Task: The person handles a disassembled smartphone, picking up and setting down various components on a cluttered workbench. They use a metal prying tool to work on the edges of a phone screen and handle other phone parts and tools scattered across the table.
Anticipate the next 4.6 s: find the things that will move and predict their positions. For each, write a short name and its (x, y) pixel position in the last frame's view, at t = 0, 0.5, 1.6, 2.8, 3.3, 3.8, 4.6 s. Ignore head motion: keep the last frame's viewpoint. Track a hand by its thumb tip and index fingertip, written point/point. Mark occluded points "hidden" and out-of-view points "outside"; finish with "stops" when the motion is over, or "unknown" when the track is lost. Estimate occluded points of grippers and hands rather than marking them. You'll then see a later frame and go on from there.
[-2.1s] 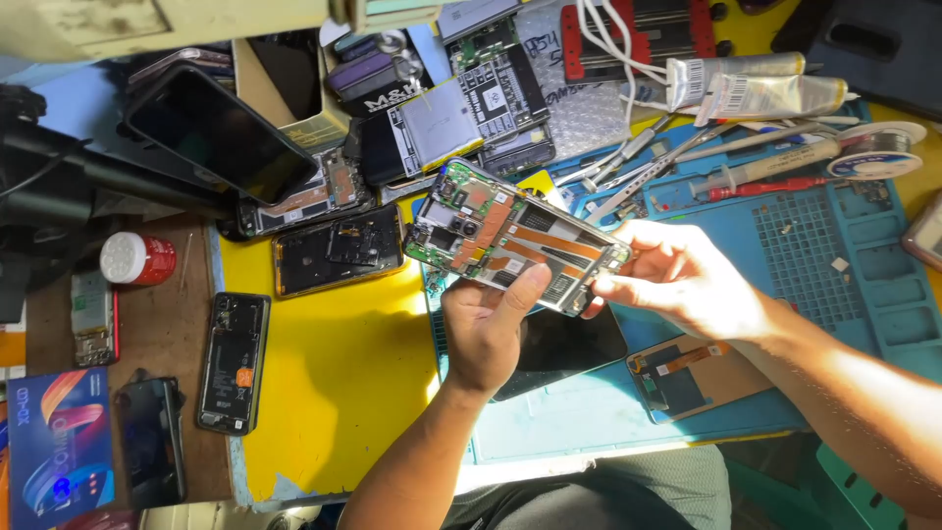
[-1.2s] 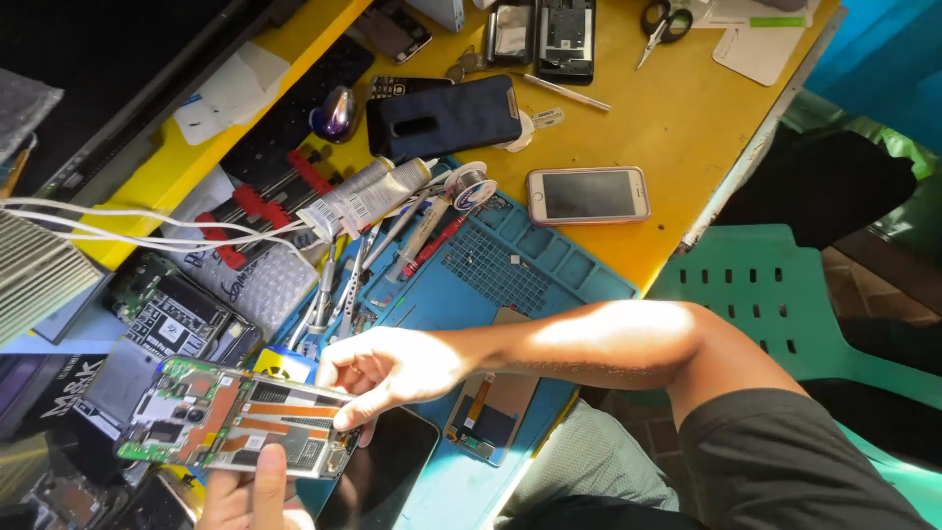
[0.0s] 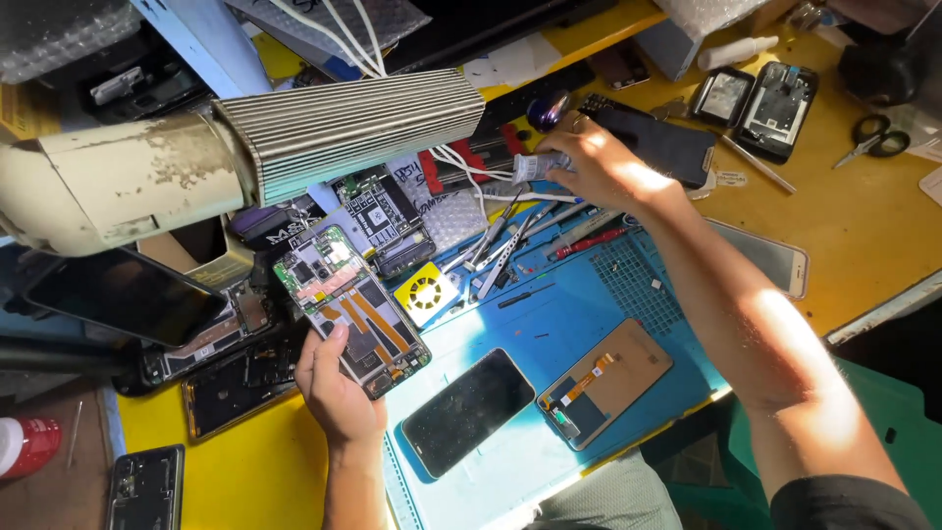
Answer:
disassembled smartphone: (353, 311) (338, 310) (344, 316) (360, 314) (343, 325) (331, 334) (326, 309)
silver glue tube: (542, 165) (571, 101) (533, 148) (545, 132) stops
dark blue phone back cover: (659, 146) (659, 146) (659, 146) (651, 96) hidden hidden hidden
black phone case: hidden hidden hidden (635, 142) (640, 135) (693, 75) (605, 103)
right hand: (550, 177)/(541, 152) (579, 114)/(574, 87) (546, 149)/(547, 119) (684, 116)/(677, 94) (661, 143)/(659, 117) (713, 79)/(714, 67) (614, 102)/(625, 85)

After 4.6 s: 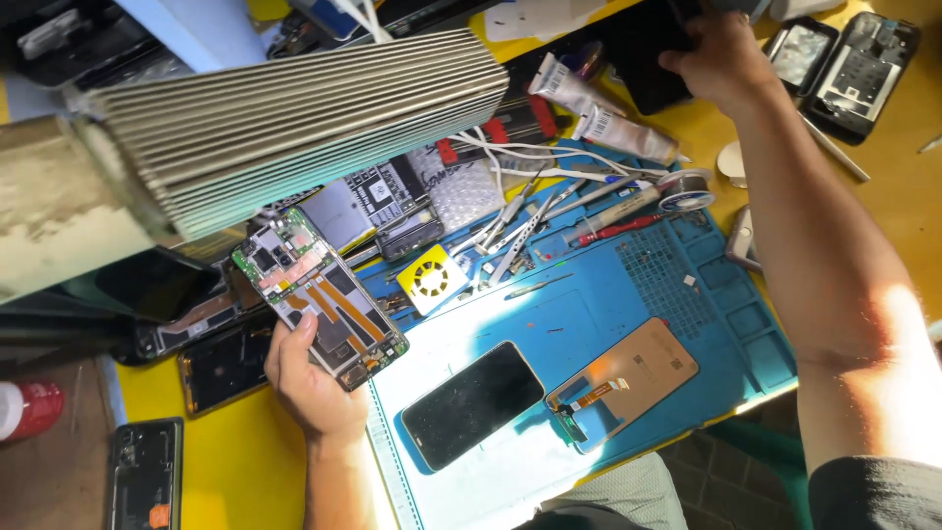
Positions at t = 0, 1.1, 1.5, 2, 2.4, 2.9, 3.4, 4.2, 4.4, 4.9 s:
disassembled smartphone: (321, 297) (492, 352) (428, 325) (430, 327) (430, 310) (412, 389) (457, 442) (459, 492) (479, 505) (449, 439)
solder wire spool with blue and white label: (683, 193) (683, 193) (683, 193) (683, 193) (683, 193) (687, 199) (661, 227) (596, 262) stops
left hand: (305, 327)/(326, 308) (465, 369)/(492, 365) (414, 337)/(430, 329) (414, 332)/(418, 314) (416, 325)/(423, 303) (387, 379)/(411, 384) (446, 432)/(425, 449) (457, 481)/(414, 476) (476, 494)/(428, 486) (434, 428)/(423, 428)
right hand: (661, 58)/(677, 37) (595, 205)/(588, 206) (614, 207)/(602, 201) (604, 226)/(596, 212) (761, 140)/(761, 123) (668, 231)/(669, 177) (657, 247)/(648, 183) (573, 258)/(566, 244) (587, 243)/(586, 241) (524, 256)/(517, 249)

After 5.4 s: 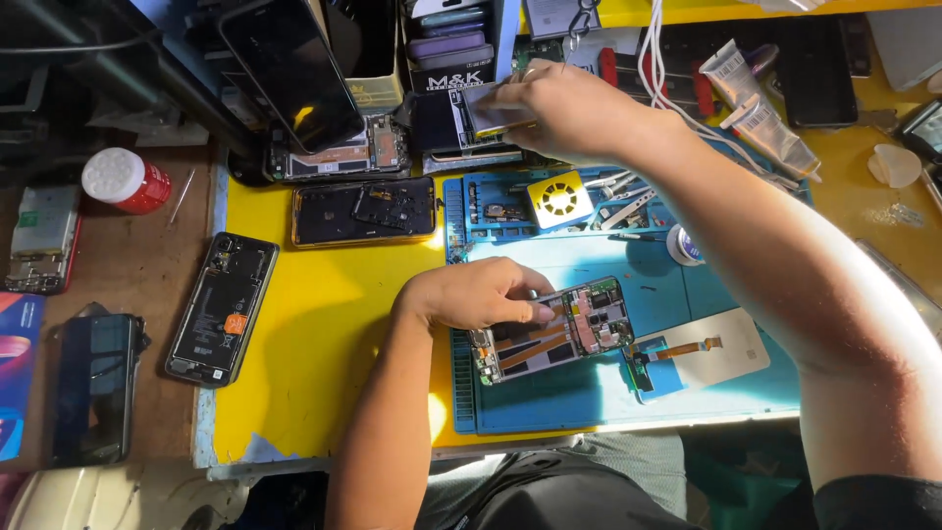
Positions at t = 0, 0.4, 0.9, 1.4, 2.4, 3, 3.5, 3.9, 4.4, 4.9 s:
disassembled smartphone: (551, 331) (580, 254) (580, 199) (604, 215) (593, 214) (620, 239) (644, 243) (656, 252) (662, 259) (660, 259)
silver phone battery with yellow edges: (493, 109) (674, 102) (657, 220) (625, 242) (597, 251) (620, 272) (644, 264) (654, 268) (662, 272) (665, 272)
left hand: (549, 314)/(553, 306) (565, 249)/(575, 242) (579, 233)/(572, 213) (596, 260)/(589, 230) (594, 237)/(587, 217) (607, 269)/(599, 245) (625, 278)/(621, 250) (633, 282)/(630, 255) (632, 287)/(636, 269) (633, 285)/(638, 268)
right hand: (514, 137)/(482, 103) (697, 98)/(722, 61) (678, 199)/(673, 191) (642, 228)/(646, 211) (643, 247)/(629, 222) (654, 257)/(645, 228) (631, 278)/(627, 237) (636, 273)/(626, 241) (649, 280)/(631, 247) (644, 280)/(630, 250)

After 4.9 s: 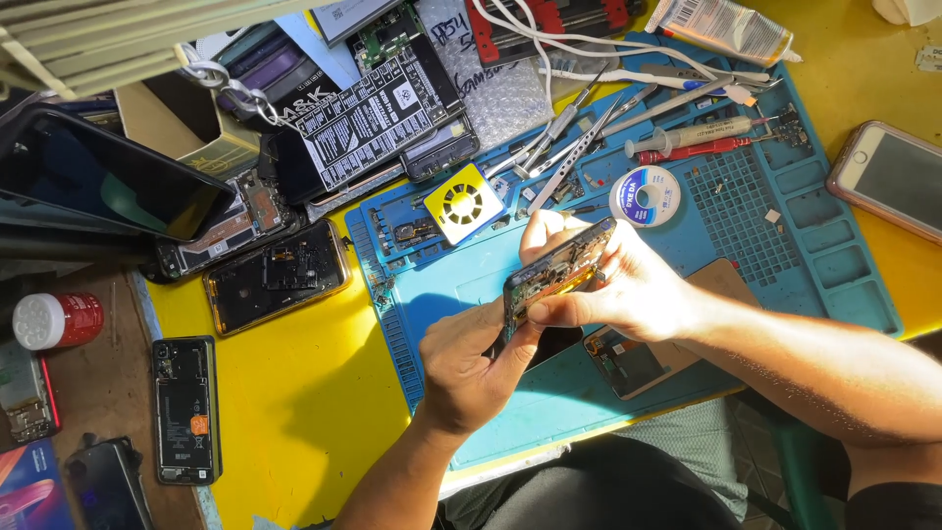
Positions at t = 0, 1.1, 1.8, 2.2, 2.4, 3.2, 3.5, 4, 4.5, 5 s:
disassembled smartphone: (556, 277) (515, 269) (535, 283) (531, 280) (532, 283) (541, 293) (544, 288) (539, 285) (514, 265) (488, 236)
silver phone battery with yellow edges: (567, 290) (522, 302) (534, 303) (532, 303) (533, 303) (533, 316) (535, 312) (532, 308) (516, 296) (505, 238)
left hand: (532, 318)/(530, 299) (513, 314)/(506, 292) (523, 317)/(514, 318) (519, 318)/(510, 313) (520, 321)/(510, 313) (524, 323)/(517, 316) (526, 323)/(514, 321) (523, 321)/(517, 311) (512, 310)/(510, 293) (489, 285)/(494, 261)
right hand: (541, 311)/(521, 274) (559, 280)/(561, 258) (568, 279)/(560, 259) (570, 283)/(562, 266) (571, 288)/(570, 274) (571, 292)/(567, 280) (572, 289)/(569, 283) (568, 290)/(568, 279) (551, 275)/(543, 269) (506, 311)/(504, 243)

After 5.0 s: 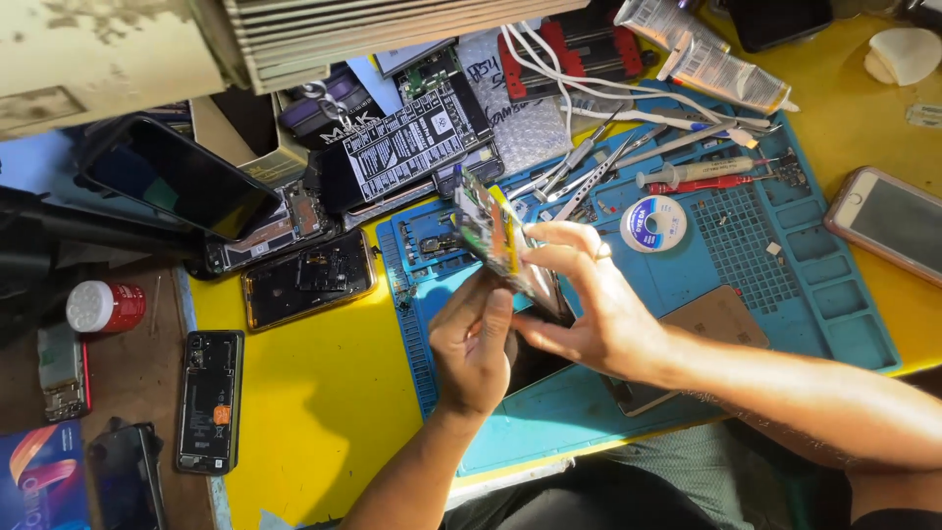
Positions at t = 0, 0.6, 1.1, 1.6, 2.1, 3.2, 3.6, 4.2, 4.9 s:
disassembled smartphone: (508, 247) (489, 273) (479, 289) (497, 303) stops
left hand: (506, 291)/(512, 270) (504, 287)/(496, 270) (493, 281)/(492, 281) (514, 303)/(507, 297) (521, 308)/(516, 295) (521, 306)/(511, 279) (521, 307)/(504, 284) stops
right hand: (520, 318)/(522, 255) (517, 313)/(516, 304) (540, 304)/(525, 295) (545, 317)/(535, 313) (543, 323)/(536, 319) (545, 317)/(538, 314) stops

